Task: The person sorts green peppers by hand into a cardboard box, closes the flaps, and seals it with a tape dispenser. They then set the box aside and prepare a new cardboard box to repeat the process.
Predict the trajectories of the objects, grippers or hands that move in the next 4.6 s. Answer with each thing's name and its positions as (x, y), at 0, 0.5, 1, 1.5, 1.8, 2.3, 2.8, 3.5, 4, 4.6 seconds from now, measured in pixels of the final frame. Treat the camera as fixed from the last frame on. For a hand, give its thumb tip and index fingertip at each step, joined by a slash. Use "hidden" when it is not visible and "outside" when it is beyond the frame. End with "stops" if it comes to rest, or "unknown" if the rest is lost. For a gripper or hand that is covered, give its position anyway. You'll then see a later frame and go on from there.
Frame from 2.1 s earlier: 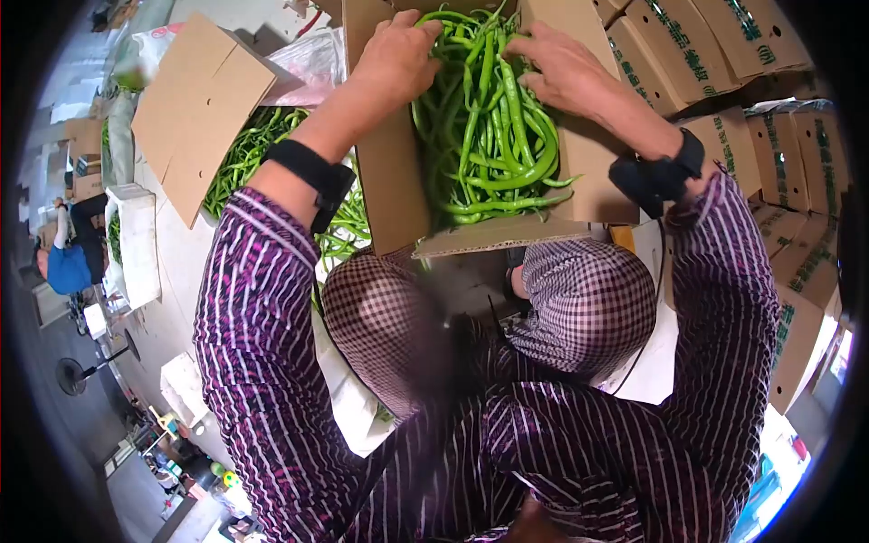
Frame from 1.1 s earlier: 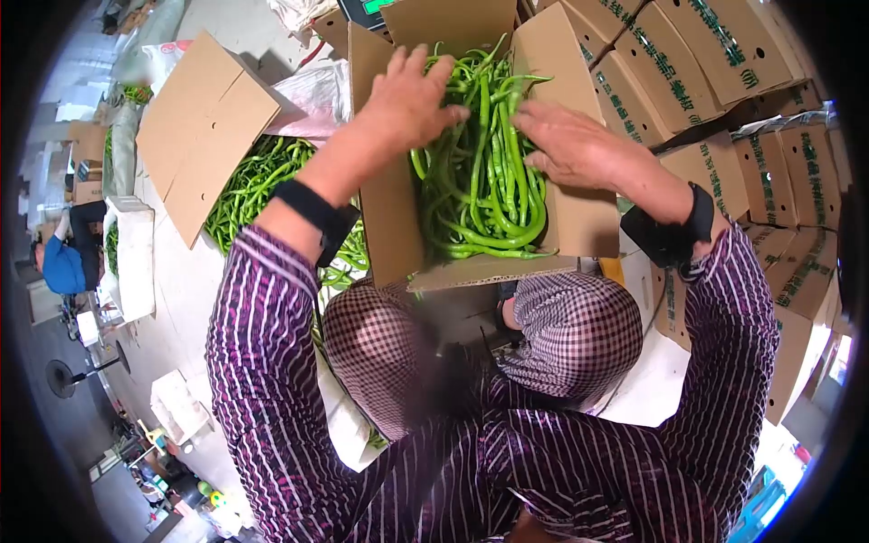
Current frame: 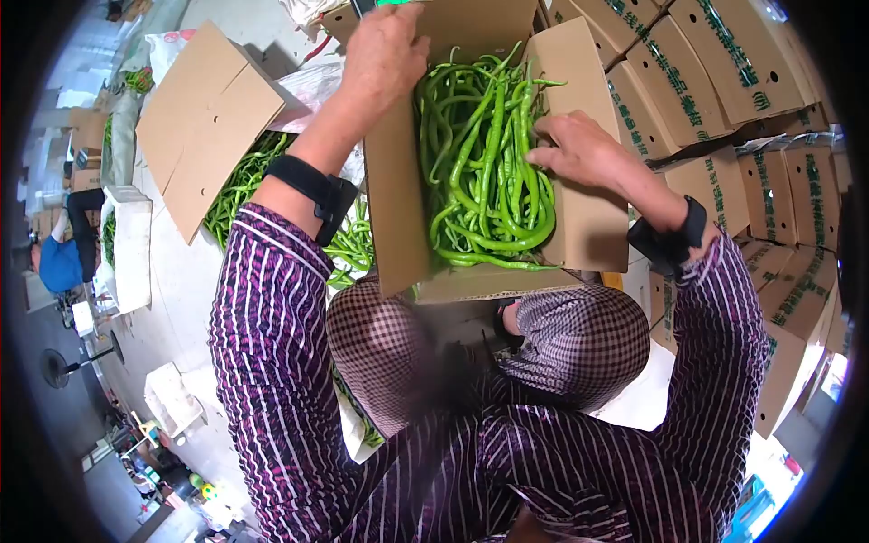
long green pepper: hidden hidden hidden hidden hidden (527, 159) (533, 179) (589, 149) (531, 183) (508, 225)
left hand: (425, 43)/(420, 6) (426, 50)/(414, 33) (423, 39)/(416, 23) (470, 76)/(474, 58) (482, 95)/(482, 76) (496, 121)/(497, 90) (482, 120)/(490, 98) (463, 96)/(467, 75) (443, 85)/(438, 63) (436, 36)/(437, 19)
right hand: (536, 154)/(540, 135) (529, 109)/(530, 105) (536, 147)/(550, 131) (539, 84)/(540, 83) (537, 77)/(530, 70) (525, 80)/(519, 78) (523, 155)/(533, 134) (570, 95)/(573, 84) (540, 133)/(539, 147) (541, 289)/(529, 277)

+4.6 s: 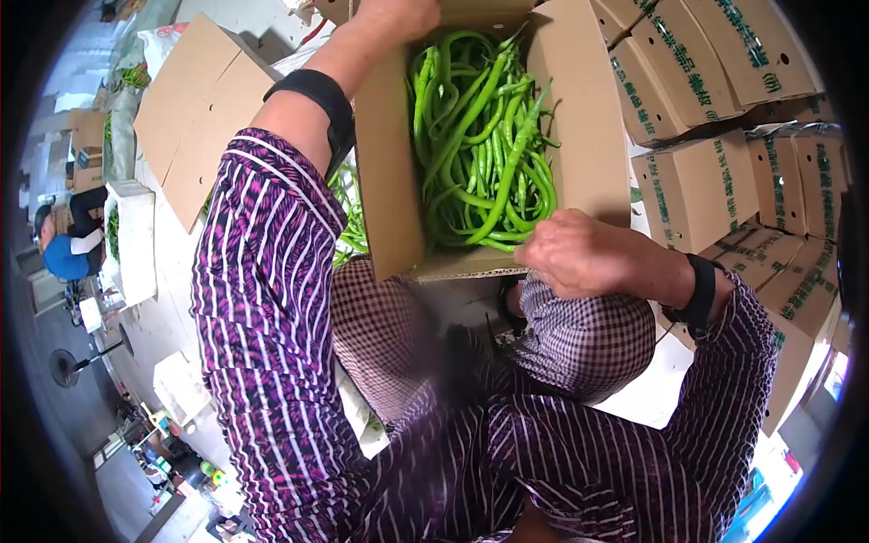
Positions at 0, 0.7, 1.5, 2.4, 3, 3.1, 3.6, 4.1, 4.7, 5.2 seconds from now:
cardboard box: (486, 143) (491, 148) (491, 148) (491, 148) (491, 148) (491, 148) (487, 152) (483, 165) (490, 155) (481, 158)
bunch of green peppers: (482, 143) (492, 153) (491, 150) (488, 159) (488, 157) (486, 156) (486, 159) (486, 180) (515, 149) (456, 153)
left hand: (427, 11)/outside (470, 91)/(446, 65) (479, 82)/(469, 66) (474, 59)/(463, 31) (441, 96)/(442, 84) (443, 86)/(441, 74) (475, 43)/(466, 23) (499, 121)/(480, 56) (477, 179)/(497, 83) (479, 189)/(498, 89)
right hand: (542, 271)/(529, 258) (528, 161)/(523, 134) (544, 131)/(539, 121) (536, 154)/(530, 134) (517, 115)/(510, 97) (513, 124)/(510, 112) (511, 114)/(504, 100) (546, 276)/(534, 256) (526, 203)/(544, 178) (532, 186)/(543, 165)

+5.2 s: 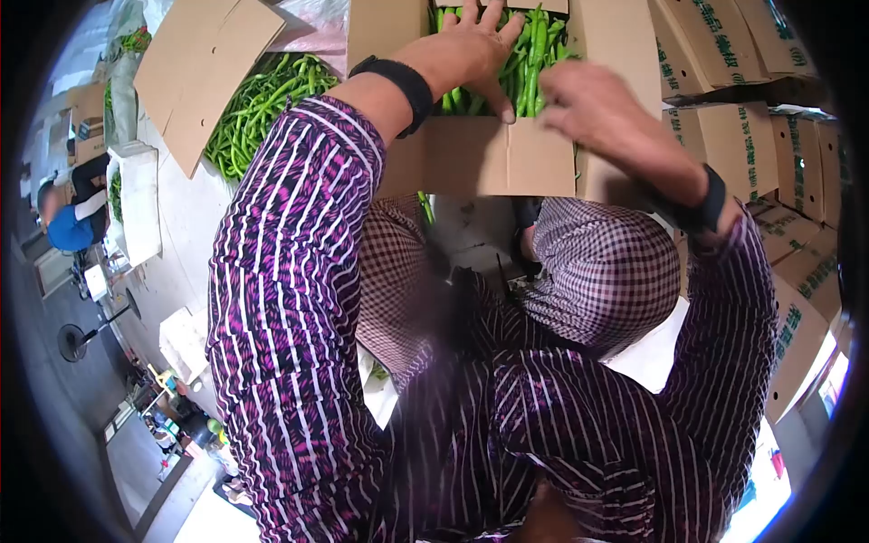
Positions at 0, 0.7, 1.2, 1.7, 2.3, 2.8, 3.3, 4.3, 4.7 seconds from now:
yellow tape dispenser: hidden hidden hidden hidden (626, 216) (692, 108) (555, 16) (543, 58) (552, 72)
left hand: (496, 115)/(518, 16) (496, 111)/(513, 20) outside outside outside outside outside (373, 65)/(378, 74) (436, 78)/(432, 71)
right hand: (555, 111)/(566, 92) (527, 53)/(541, 11) (523, 58)/(534, 15) (549, 61)/(551, 24) (621, 222)/(644, 209) (674, 112)/(686, 83) (544, 35)/outside (537, 56)/(512, 8) (538, 64)/(513, 11)

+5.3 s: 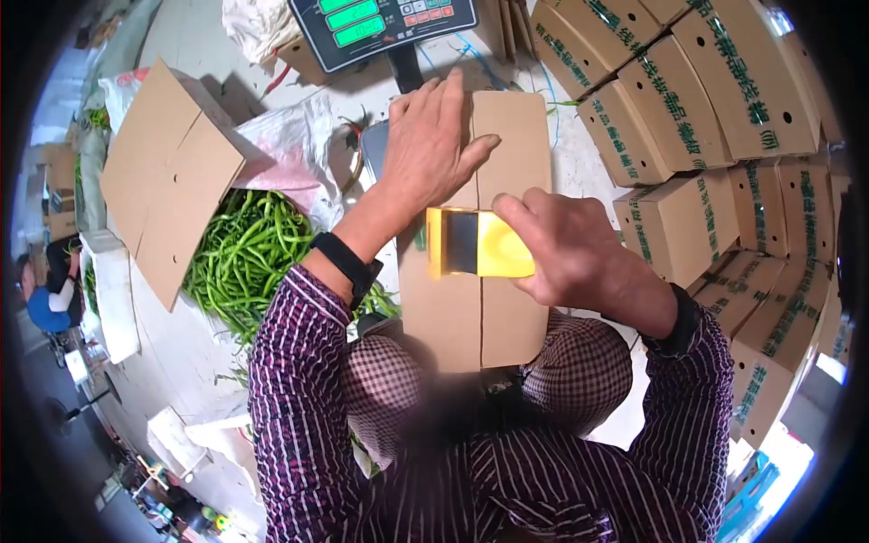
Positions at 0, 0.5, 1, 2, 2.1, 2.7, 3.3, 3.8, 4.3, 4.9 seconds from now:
cardboard box: (475, 231) (479, 229) (486, 228) (436, 222) (424, 224) (437, 215) (483, 231) (423, 232) (411, 216) (423, 219)
yellow tape dispenser: (478, 244) (514, 247) (585, 242) (427, 212) (404, 208) (575, 233) (589, 252) (420, 209) (564, 256) (550, 220)
left hand: (496, 143)/(460, 74) (495, 123)/(472, 99) (478, 119)/(465, 82) (355, 184)/(362, 173) (361, 176)/(354, 162) (362, 172)/(360, 171) (402, 175)/(429, 188) (371, 159)/(367, 146) (350, 159)/(347, 157) (363, 158)/(360, 153)
right hand: (513, 259)/(509, 213) (553, 255)/(545, 212) (595, 262)/(596, 223) (467, 236)/(459, 183) (442, 237)/(438, 181) (580, 258)/(586, 221) (587, 276)/(600, 232) (474, 235)/(472, 183) (563, 273)/(577, 241) (511, 231)/(511, 220)

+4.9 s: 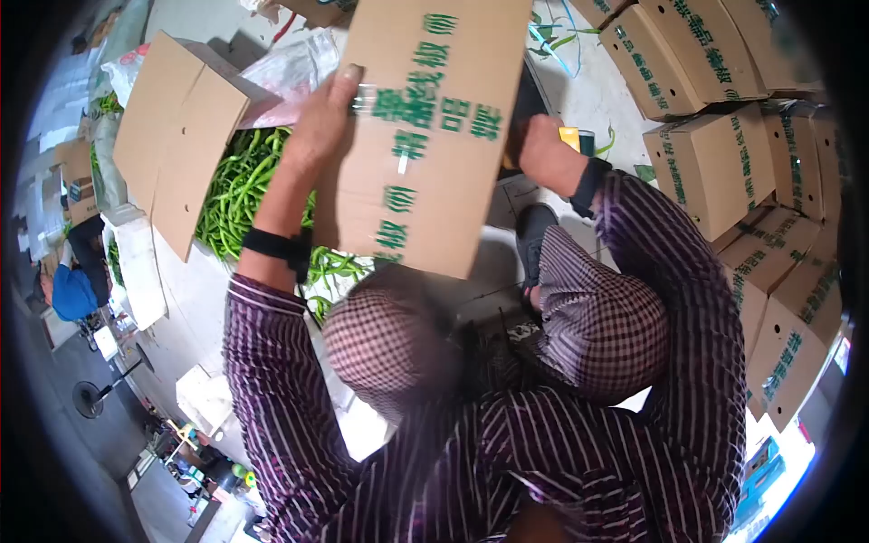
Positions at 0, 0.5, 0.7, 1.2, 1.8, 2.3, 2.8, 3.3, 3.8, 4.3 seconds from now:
cardboard box: (421, 125) (509, 146) (537, 154) (507, 161) (494, 156) (499, 140) (493, 139) (489, 145) (479, 148) (479, 148)
yellow tape dispenser: (573, 141) (731, 136) (678, 68) (581, 63) (687, 210) (674, 201) (670, 206) (645, 190) (551, 146) (462, 131)
left hand: (352, 66)/(355, 69) (576, 166)/(558, 80) (566, 197)/(583, 148) (395, 197)/(417, 196) (363, 116)/(345, 89) (491, 97)/(462, 51) (417, 62)/(397, 46) (399, 68)/(380, 65) (382, 111)/(451, 132) (306, 140)/(315, 128)
right hand: (530, 152)/(530, 141) (744, 146)/(715, 128) (683, 56)/(661, 52) (572, 57)/(572, 62) (699, 218)/(669, 181) (682, 214)/(662, 174) (676, 219)/(657, 194) (639, 215)/(638, 174) (541, 225)/(569, 117) (483, 207)/(499, 107)

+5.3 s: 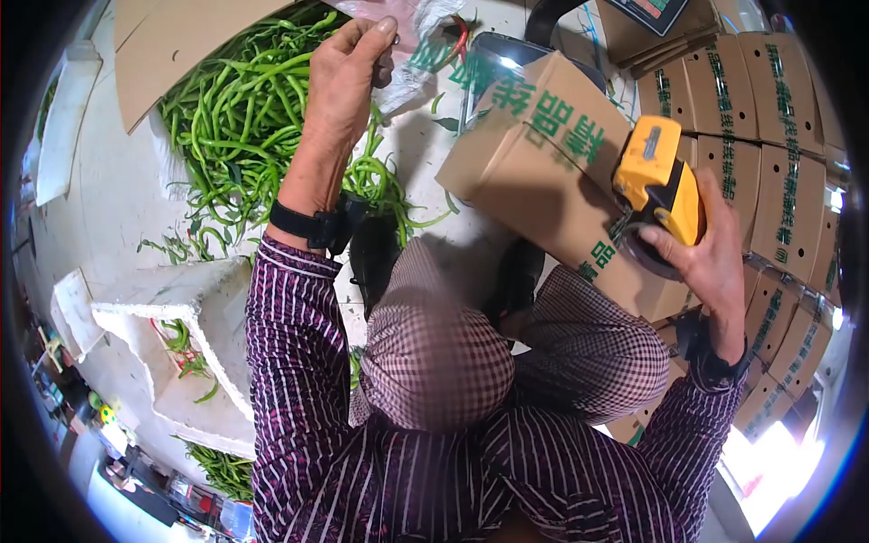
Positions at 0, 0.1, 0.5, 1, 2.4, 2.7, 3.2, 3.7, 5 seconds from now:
yellow tape dispenser: (657, 190) (651, 196) (664, 151) (582, 93) (538, 103) (532, 108) (482, 76) (517, 105) (622, 194)
left hand: (391, 25)/(394, 37) (393, 25)/(393, 36) (402, 53)/(407, 58) (402, 84)/(410, 91) (533, 184)/(514, 117) (537, 187)/(518, 123) (529, 174)/(497, 137) (525, 178)/(522, 135) (537, 143)/(516, 82)
right hand: (643, 232)/(679, 187) (636, 242)/(672, 196) (635, 213)/(688, 144) (565, 159)/(623, 67) (557, 142)/(572, 83) (568, 141)/(585, 86) (517, 107)/(528, 39) (562, 157)/(563, 77) (637, 236)/(660, 191)

